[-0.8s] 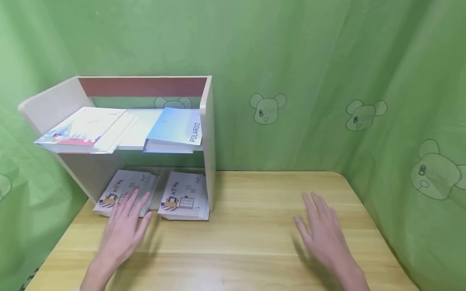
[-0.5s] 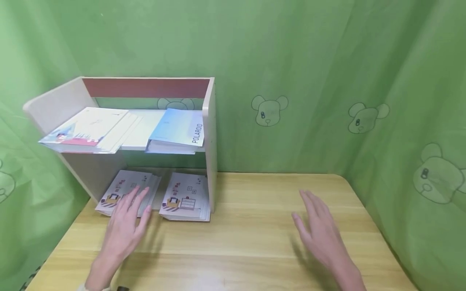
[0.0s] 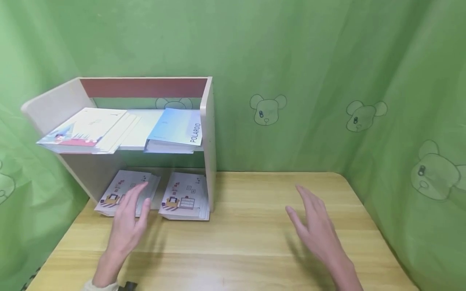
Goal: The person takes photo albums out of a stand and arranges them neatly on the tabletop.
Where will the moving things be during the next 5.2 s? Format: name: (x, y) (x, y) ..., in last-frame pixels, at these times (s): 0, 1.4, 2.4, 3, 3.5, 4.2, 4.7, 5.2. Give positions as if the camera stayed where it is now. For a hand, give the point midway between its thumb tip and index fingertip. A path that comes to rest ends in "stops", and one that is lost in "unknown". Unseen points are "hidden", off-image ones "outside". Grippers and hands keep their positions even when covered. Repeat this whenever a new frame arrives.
left hand: (161, 190) (156, 175) (154, 166) (156, 162) (153, 156) (154, 151) (153, 144) (157, 140)
right hand: (302, 195) (289, 186) (274, 179) (258, 175) (247, 170) (234, 162) (225, 156) (217, 150)

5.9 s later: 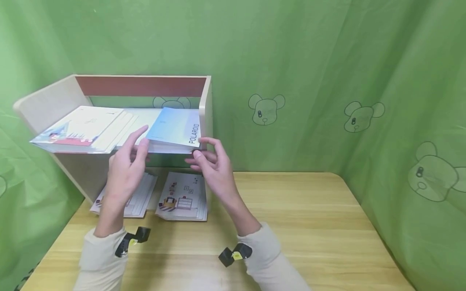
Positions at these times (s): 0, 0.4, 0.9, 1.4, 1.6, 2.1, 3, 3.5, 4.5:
blue and white Polaroid photo album: (174, 129) (176, 129) (175, 131) (174, 132) (174, 132) (173, 134) (170, 143) (169, 148) (171, 149)
left hand: (159, 133) (166, 131) (164, 136) (162, 144) (162, 146) (160, 151) (158, 162) (159, 168) (159, 172)
right hand: (209, 146) (209, 145) (209, 149) (208, 156) (209, 158) (210, 159) (209, 158) (208, 160) (212, 162)

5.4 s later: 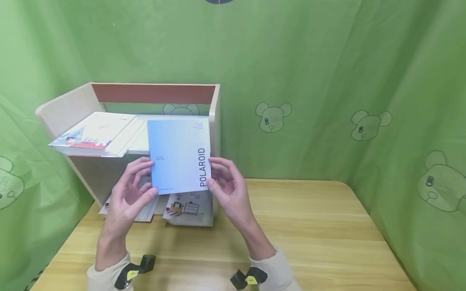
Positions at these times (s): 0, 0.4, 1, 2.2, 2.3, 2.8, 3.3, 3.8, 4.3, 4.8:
blue and white Polaroid photo album: (180, 156) (183, 157) (189, 158) (205, 161) (206, 160) (216, 162) (229, 161) (245, 160) (259, 160) (269, 159)
left hand: (167, 177) (169, 179) (175, 181) (190, 183) (192, 183) (202, 183) (214, 181) (228, 180) (242, 179) (253, 179)
right hand: (220, 169) (223, 170) (230, 172) (245, 176) (247, 176) (256, 178) (267, 178) (282, 179) (295, 179) (307, 179)

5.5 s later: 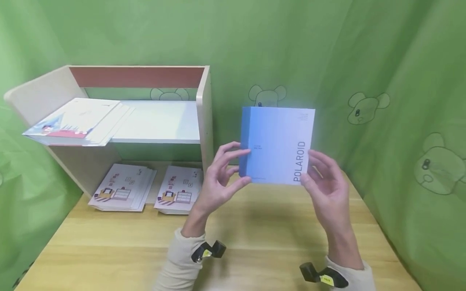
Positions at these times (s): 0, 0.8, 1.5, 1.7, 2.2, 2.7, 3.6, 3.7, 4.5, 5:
blue and white Polaroid photo album: (277, 145) (290, 146) (298, 147) (301, 147) (304, 150) (306, 150) (308, 153) (309, 154) (312, 157) (311, 161)
left hand: (259, 165) (271, 165) (283, 167) (287, 168) (292, 169) (295, 169) (301, 169) (302, 170) (305, 171) (306, 174)
right hand: (317, 165) (329, 165) (340, 165) (343, 166) (346, 166) (347, 166) (347, 167) (347, 167) (346, 170) (346, 172)

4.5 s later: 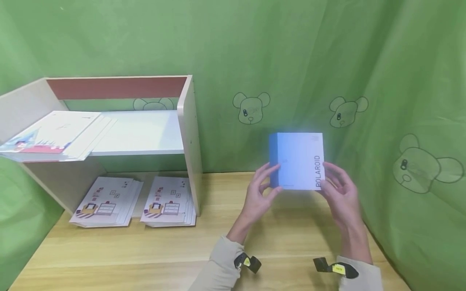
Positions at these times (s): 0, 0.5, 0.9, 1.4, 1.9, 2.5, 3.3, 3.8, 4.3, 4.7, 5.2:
blue and white Polaroid photo album: (297, 161) (297, 165) (296, 167) (294, 171) (293, 173) (291, 178) (290, 181) (288, 185) (287, 186) stops
left hand: (291, 175) (292, 179) (291, 181) (291, 183) (289, 185) (288, 188) (286, 191) (286, 193) stops
right hand: (331, 172) (331, 175) (329, 177) (327, 178) (325, 180) (323, 183) (321, 188) (319, 190) stops

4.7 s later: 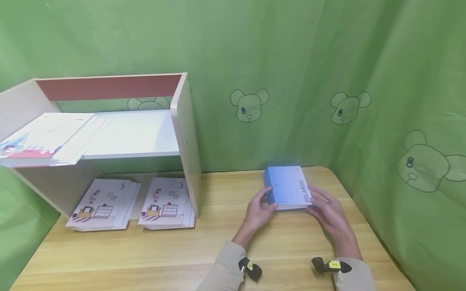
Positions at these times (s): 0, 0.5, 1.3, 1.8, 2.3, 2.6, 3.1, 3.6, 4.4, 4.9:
left hand: (286, 194) (286, 196) (289, 198) (289, 198) (290, 199) (289, 197) (286, 193) (280, 190) (271, 186) (265, 186)
right hand: (320, 191) (320, 192) (319, 195) (318, 197) (320, 196) (323, 191) (323, 184) (323, 178) (326, 170) (324, 168)

